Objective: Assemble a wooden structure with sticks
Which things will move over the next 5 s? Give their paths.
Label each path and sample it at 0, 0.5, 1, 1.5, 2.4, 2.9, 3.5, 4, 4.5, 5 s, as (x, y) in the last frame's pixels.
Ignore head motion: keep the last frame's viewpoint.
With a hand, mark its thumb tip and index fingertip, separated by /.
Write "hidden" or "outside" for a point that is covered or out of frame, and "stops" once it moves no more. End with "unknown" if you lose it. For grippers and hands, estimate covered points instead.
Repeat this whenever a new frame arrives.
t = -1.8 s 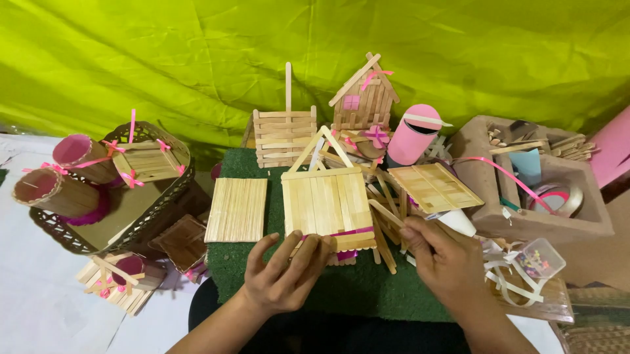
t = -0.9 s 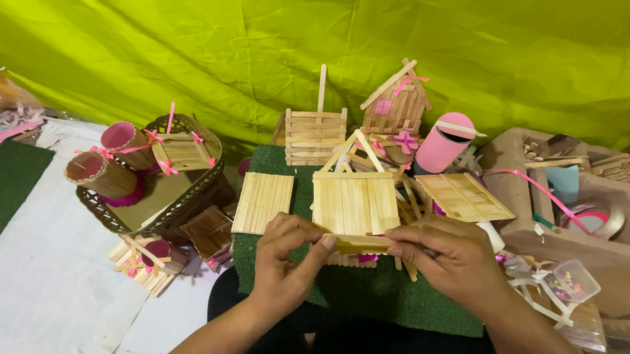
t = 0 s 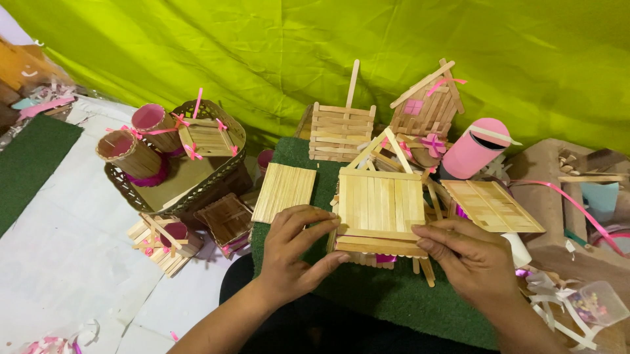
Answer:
pale wooden craft stick: (377, 234) (380, 233) (386, 233) (385, 232) (387, 231) (412, 233) (420, 235) stops
left hand: (348, 256)/(337, 224) (350, 251)/(350, 234) (349, 248)/(349, 236) (351, 248)/(350, 236) (360, 249)/(350, 233) (410, 251)/(405, 230) (405, 249)/(400, 236) (398, 256)/(401, 239) (406, 256)/(404, 238) (405, 256)/(405, 241)
right hand: (421, 243)/(418, 226) (418, 242)/(414, 225) (415, 242)/(411, 224) (411, 240)/(407, 227) (412, 234)/(425, 204) (413, 235)/(424, 206) (443, 246)/(440, 237) (436, 255)/(439, 245) (431, 257)/(435, 259) (432, 263)/(436, 259)

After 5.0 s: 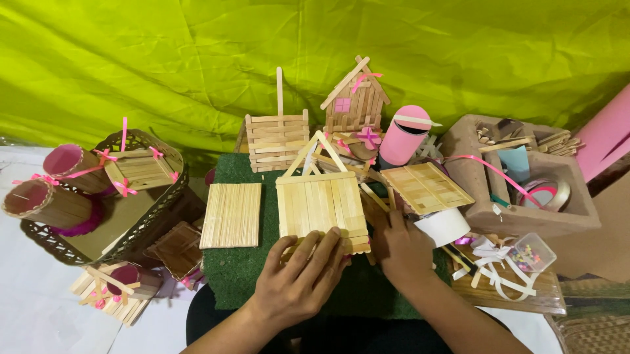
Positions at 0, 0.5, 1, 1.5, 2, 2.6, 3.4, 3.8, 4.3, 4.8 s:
left hand: (348, 255)/(345, 241) (350, 258)/(341, 240) (354, 269)/(343, 245) (353, 271)/(343, 246) (354, 272)/(343, 245) (353, 274)/(342, 247) (350, 270)/(342, 245) stops
right hand: (390, 251)/(393, 247) (386, 251)/(382, 233) (373, 254)/(379, 229) (383, 252)/(383, 227) (377, 236)/(384, 214) (383, 210)/(382, 206) (391, 219)/(383, 198) (376, 245)/(384, 206) (378, 226)/(373, 205) (370, 209)/(380, 197)

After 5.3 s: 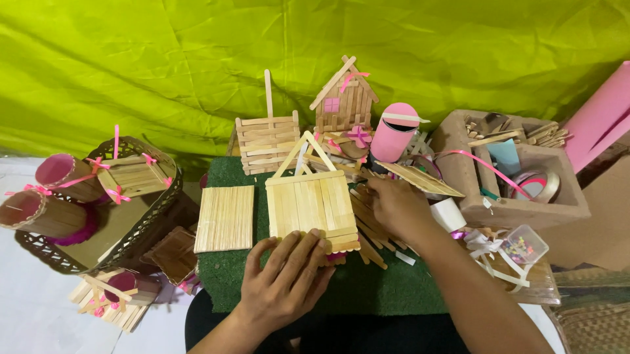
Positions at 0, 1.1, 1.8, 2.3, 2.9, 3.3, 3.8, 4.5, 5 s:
square craft-stick panel with cross braces: (420, 179) (418, 182) (423, 175) (426, 161) (430, 162) (432, 162) (443, 166) (435, 170) (432, 172)
left hand: (334, 266)/(327, 243) (334, 264)/(327, 243) (307, 272)/(274, 255) (287, 266)/(244, 233) (289, 265)/(249, 222) stops
right hand: (378, 201)/(369, 196) (396, 219)/(389, 220) (377, 205)/(382, 204) (373, 196)/(370, 193) (375, 178)/(391, 189) (383, 187)/(374, 171) (370, 181)/(371, 181) (379, 190)/(374, 189) (381, 195)/(384, 211)

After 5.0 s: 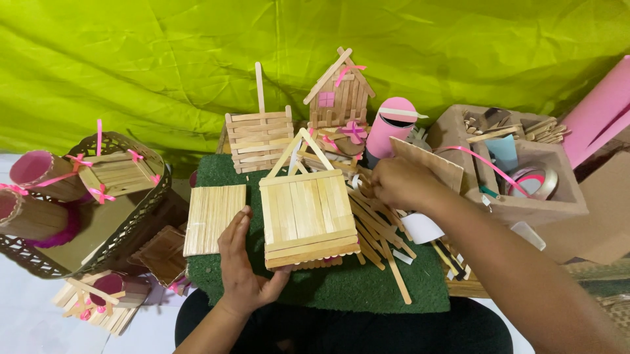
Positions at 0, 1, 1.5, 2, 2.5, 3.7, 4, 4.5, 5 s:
darker wooden craft stick: hidden (349, 203) (321, 205) (332, 210) (320, 222) stops
square craft-stick panel with cross braces: (431, 165) (416, 178) stops
left hand: (287, 262)/(245, 219) (308, 230)/(307, 212) (284, 209)/(275, 235) (250, 228)/(250, 216) (281, 264)/(268, 226) (282, 261)/(277, 233) (284, 258)/(281, 237) stops
right hand: (380, 189)/(383, 205) (368, 190)/(369, 180) (357, 204)/(358, 187) (372, 215)/(366, 198) (366, 218)/(364, 209) (362, 219)/(360, 210) (359, 218)/(357, 212) (356, 222)/(357, 216) (358, 223)/(362, 217)

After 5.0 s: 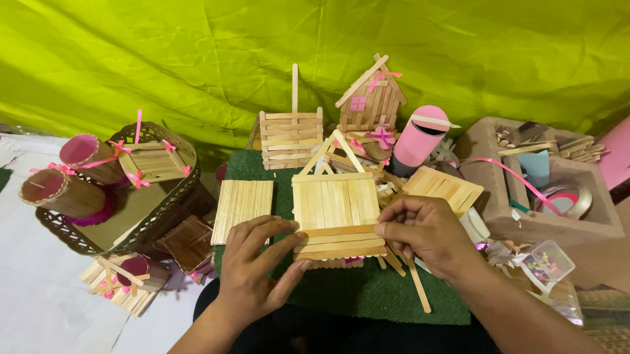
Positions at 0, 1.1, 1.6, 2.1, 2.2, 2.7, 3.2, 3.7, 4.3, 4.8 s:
darker wooden craft stick: (340, 231) (340, 232) (339, 232) (355, 231) (356, 231) (360, 229) (361, 231) (363, 230) (362, 229) (337, 244)
left hand: (307, 258)/(302, 237) (308, 260)/(302, 240) (307, 261)/(301, 241) (346, 257)/(349, 234) (356, 255)/(353, 234) (361, 258)/(357, 235) (361, 259)/(358, 235) (361, 259)/(356, 234) (356, 254)/(357, 235) (369, 259)/(358, 233)
right hand: (377, 232)/(381, 226) (379, 233)/(377, 223) (375, 233)/(384, 227) (372, 231)/(380, 233) (373, 232)/(380, 234) (375, 231)/(377, 230) (374, 231)/(380, 235) (372, 231)/(382, 235) (375, 228)/(380, 232) (397, 236)/(384, 231)

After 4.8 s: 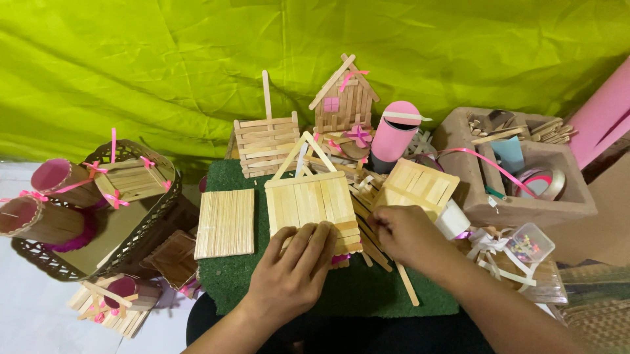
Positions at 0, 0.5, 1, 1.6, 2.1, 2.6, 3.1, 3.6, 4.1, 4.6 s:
square craft-stick panel with cross braces: (416, 190) (422, 205) (426, 208) (422, 182) (334, 109) (339, 122) (333, 131) stops
left hand: (346, 255)/(333, 231) (338, 250)/(331, 233) (335, 256)/(333, 242) (299, 269)/(242, 215) (305, 273)/(254, 216) (308, 277)/(255, 219) (312, 280)/(259, 222) (313, 284)/(265, 220) stops
right hand: (379, 230)/(367, 226) (390, 266)/(378, 229) (374, 242)/(376, 237) (432, 162)/(458, 181) (361, 104)/(356, 84) (390, 107)/(374, 86) (408, 238)/(403, 231) (387, 244)/(384, 223) (388, 242)/(378, 208) (387, 236)/(381, 213)

